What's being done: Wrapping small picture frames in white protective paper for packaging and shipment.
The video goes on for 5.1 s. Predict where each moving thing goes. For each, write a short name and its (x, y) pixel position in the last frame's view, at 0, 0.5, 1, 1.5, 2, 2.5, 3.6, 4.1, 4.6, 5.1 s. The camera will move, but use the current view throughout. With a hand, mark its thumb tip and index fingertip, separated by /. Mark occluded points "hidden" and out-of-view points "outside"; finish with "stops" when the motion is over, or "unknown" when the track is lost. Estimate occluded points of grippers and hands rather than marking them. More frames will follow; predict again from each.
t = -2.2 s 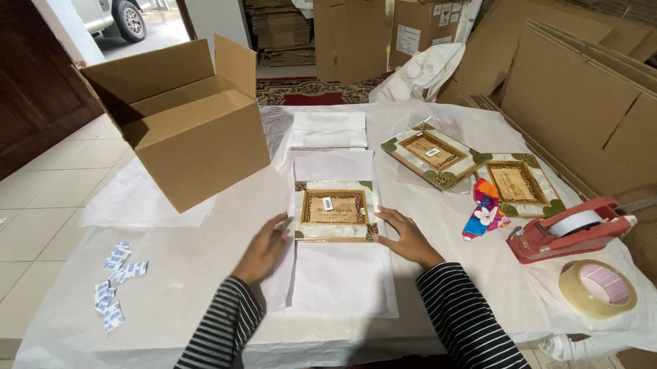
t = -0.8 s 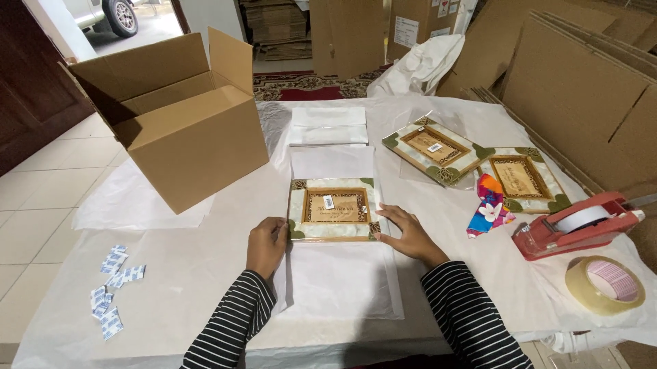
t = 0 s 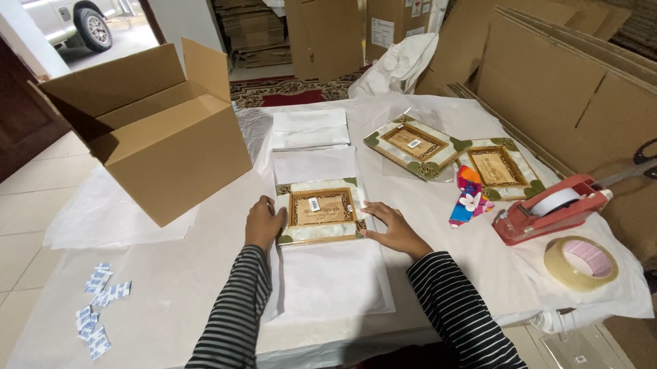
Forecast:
left hand: (285, 211)/(274, 207) (283, 204)/(276, 204) (286, 205)/(281, 200) (287, 203)/(285, 199) (287, 198)/(286, 187) (293, 196)/(283, 185) (295, 199)/(288, 182) (303, 214)/(277, 201) (322, 215)/(294, 201) (322, 217)/(293, 198)

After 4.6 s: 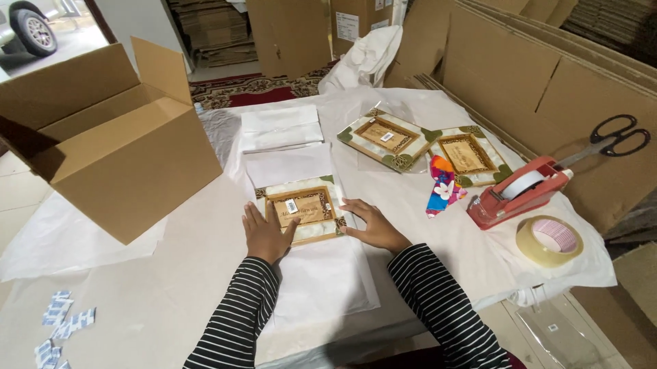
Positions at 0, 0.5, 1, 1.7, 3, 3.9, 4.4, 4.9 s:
white wrapping paper sheet: (307, 249) (307, 249) (309, 251) (310, 252) (307, 251) (303, 223) (310, 251) (310, 250)
left hand: (299, 216)/(268, 205) (299, 218)/(267, 202) (250, 237)/(251, 205) (254, 249)/(256, 244) (255, 266)/(258, 255) (255, 245)/(257, 236) (256, 266)/(262, 258) (257, 268)/(263, 261)
right hand: (341, 232)/(340, 210) (341, 231)/(340, 210) (348, 220)/(340, 209) (350, 227)/(350, 225) (355, 245)/(354, 235) (351, 245)/(346, 230) (355, 246)/(353, 233) (363, 242)/(350, 244)

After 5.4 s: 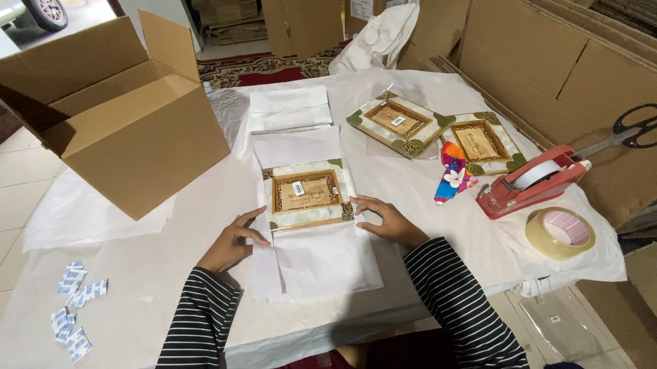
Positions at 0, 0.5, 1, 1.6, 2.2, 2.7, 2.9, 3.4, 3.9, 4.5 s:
right hand: (357, 225)/(355, 216) (368, 223)/(355, 211) (357, 231)/(352, 209) (363, 218)/(353, 209) (357, 239)/(350, 208) (359, 253)/(349, 208) (366, 268)/(347, 206) (366, 276)/(347, 202) (372, 229)/(359, 215) (361, 236)/(357, 221)

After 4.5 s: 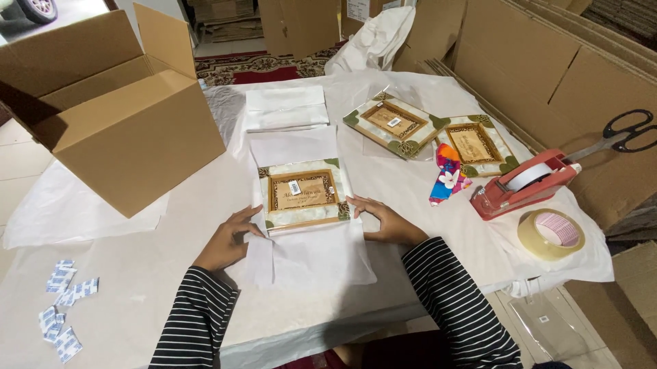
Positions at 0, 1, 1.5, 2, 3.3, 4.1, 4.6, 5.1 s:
white wrapping paper sheet: (310, 234) (302, 199) (309, 230) (311, 234) (309, 233) (310, 233) (310, 233) (303, 210)
left hand: (256, 248)/(264, 237) (255, 214)/(254, 209) (263, 247)/(262, 236) (247, 257)/(267, 246) (252, 256)/(269, 246) (261, 254)/(269, 242) (260, 246)/(268, 236) (263, 228)/(263, 225)
right hand: (356, 235)/(353, 220) (353, 207)/(352, 205) (350, 235)/(350, 218) (357, 240)/(348, 218) (355, 284)/(339, 208) (372, 222)/(349, 206) (359, 234)/(356, 222) (357, 216)/(354, 215)

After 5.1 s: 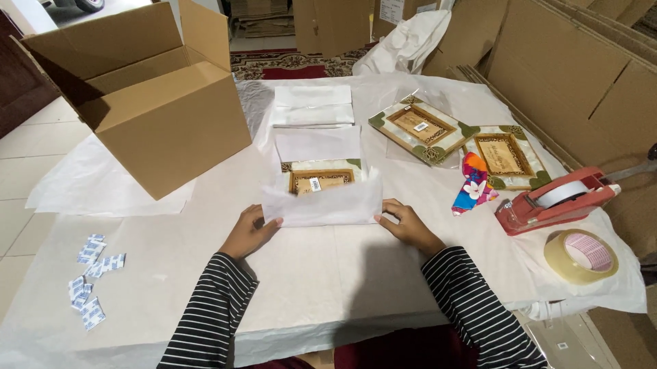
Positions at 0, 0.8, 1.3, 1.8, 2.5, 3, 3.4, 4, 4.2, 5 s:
white wrapping paper sheet: (322, 207) (322, 194) (322, 193) (318, 190) (322, 189) stops
left hand: (282, 221)/(282, 218) (276, 197)/(275, 196) (277, 196)/(275, 187) (279, 183)/(278, 178) (283, 174)/(281, 170) (283, 175)/(282, 172) (284, 176)/(283, 173) (282, 174)/(279, 166) (283, 174)/(274, 161) (287, 172)/(282, 160)
right hand: (375, 218)/(372, 216) (372, 203)/(373, 191) (362, 190)/(362, 183) (360, 180)/(361, 174) (360, 174)/(363, 171) (360, 175)/(364, 172) (365, 171)/(365, 167) (362, 172)/(365, 161) (362, 172)/(367, 157) (365, 172)/(368, 155)

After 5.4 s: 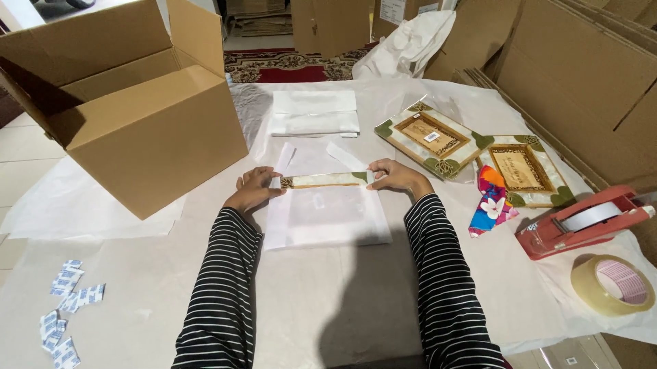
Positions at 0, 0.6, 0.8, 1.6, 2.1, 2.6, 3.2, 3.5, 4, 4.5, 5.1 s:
left hand: (285, 192)/(280, 177) (286, 192)/(282, 176) (286, 193)/(280, 175) (285, 194)/(272, 172) (284, 196)/(286, 179) (277, 202)/(285, 191) (282, 202)/(287, 195) (283, 203)/(286, 199) (284, 203)/(285, 201) (282, 206)/(286, 202) (282, 210)/(284, 199)
right hand: (370, 190)/(370, 171) (366, 191)/(364, 168) (368, 191)/(366, 170) (367, 194)/(365, 171) (367, 192)/(361, 175) (375, 192)/(371, 174) (378, 196)/(367, 196) (376, 196)/(367, 197) (374, 195)/(370, 198) (378, 204)/(367, 200) (378, 206)/(369, 201)

